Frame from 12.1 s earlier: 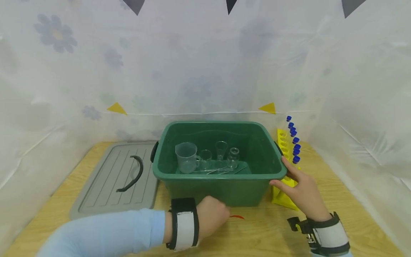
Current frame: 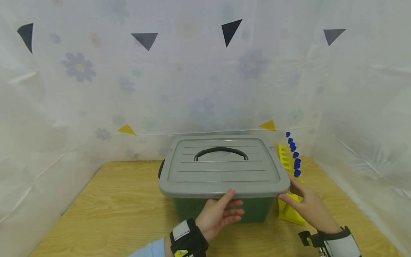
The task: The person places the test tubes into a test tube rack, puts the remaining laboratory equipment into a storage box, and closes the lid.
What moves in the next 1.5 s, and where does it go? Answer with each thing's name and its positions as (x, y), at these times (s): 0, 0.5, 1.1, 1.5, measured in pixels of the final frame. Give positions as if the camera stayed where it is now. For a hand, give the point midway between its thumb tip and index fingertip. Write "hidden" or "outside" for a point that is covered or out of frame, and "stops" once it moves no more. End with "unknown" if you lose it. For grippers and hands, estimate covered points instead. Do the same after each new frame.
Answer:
left hand: (239, 194) (236, 194) (174, 190) (171, 177)

